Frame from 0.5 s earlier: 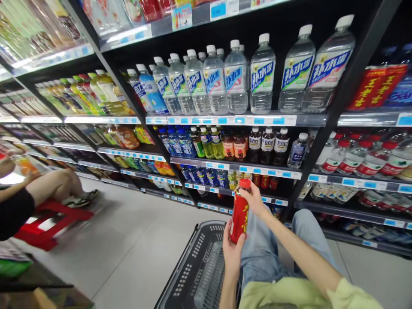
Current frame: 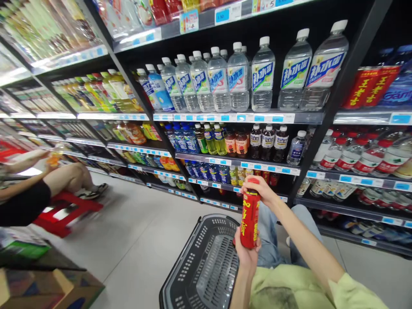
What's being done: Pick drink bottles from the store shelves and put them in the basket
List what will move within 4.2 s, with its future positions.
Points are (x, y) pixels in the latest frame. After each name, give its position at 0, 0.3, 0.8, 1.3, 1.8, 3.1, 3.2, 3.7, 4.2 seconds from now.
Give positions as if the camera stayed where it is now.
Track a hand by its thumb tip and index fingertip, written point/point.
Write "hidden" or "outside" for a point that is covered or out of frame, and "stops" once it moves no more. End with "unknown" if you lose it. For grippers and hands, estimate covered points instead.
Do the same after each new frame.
red herbal tea bottle with red cap: (250, 216) (256, 229) (253, 222) (247, 223) (241, 215) (229, 249) (229, 245) (206, 238) (212, 240)
left hand: (240, 225)/(252, 226) (248, 231)/(255, 233) (238, 235)/(240, 232) (239, 234)/(261, 242) (232, 231)/(245, 228) (232, 254)/(233, 243) (228, 251)/(229, 242) (210, 244)/(207, 241) (217, 244)/(212, 239)
right hand: (243, 184)/(248, 186) (249, 208)/(256, 208) (253, 192)/(259, 192) (237, 199)/(235, 191) (234, 193)/(236, 191) (227, 252)/(219, 238) (230, 256)/(222, 234) (254, 235)/(250, 235) (255, 233)/(252, 236)

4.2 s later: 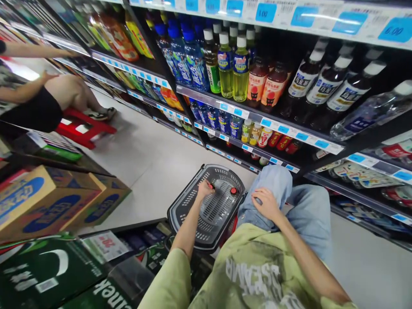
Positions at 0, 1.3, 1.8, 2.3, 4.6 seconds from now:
red herbal tea bottle with red cap: (210, 187) (223, 184) (230, 182) (230, 182) hidden
left hand: (214, 191)/(209, 186) (227, 182)/(223, 184) (232, 183)/(230, 181) (231, 181)/(229, 179) (292, 142)/(290, 142)
right hand: (253, 197)/(250, 199) (248, 189)/(243, 189) (246, 187)/(241, 187) (260, 185)/(256, 184) (309, 243)/(327, 244)

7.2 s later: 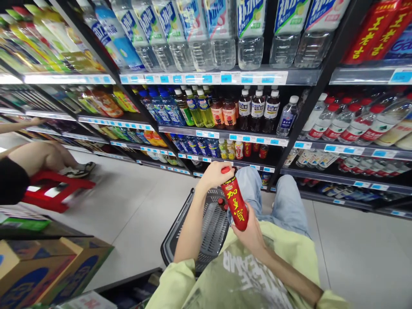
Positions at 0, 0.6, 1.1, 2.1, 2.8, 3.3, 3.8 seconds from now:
red herbal tea bottle with red cap: (235, 200) (219, 197) (206, 192) (214, 198) stops
left hand: (233, 170)/(228, 177) (218, 179)/(212, 183) (204, 191)/(201, 191) (215, 199)/(213, 199) (216, 198)/(212, 197) (224, 203)/(224, 201) (226, 202)/(221, 201)
right hand: (235, 224)/(244, 202) (237, 212)/(234, 202) (235, 195)/(233, 194) (234, 191)/(229, 191) stops

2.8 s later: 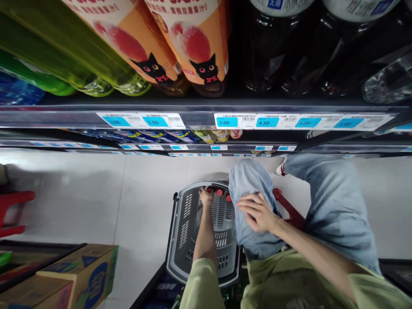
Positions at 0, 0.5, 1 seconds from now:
left hand: (212, 190)/(206, 188) (223, 192)/(222, 188) (226, 190)/(219, 188)

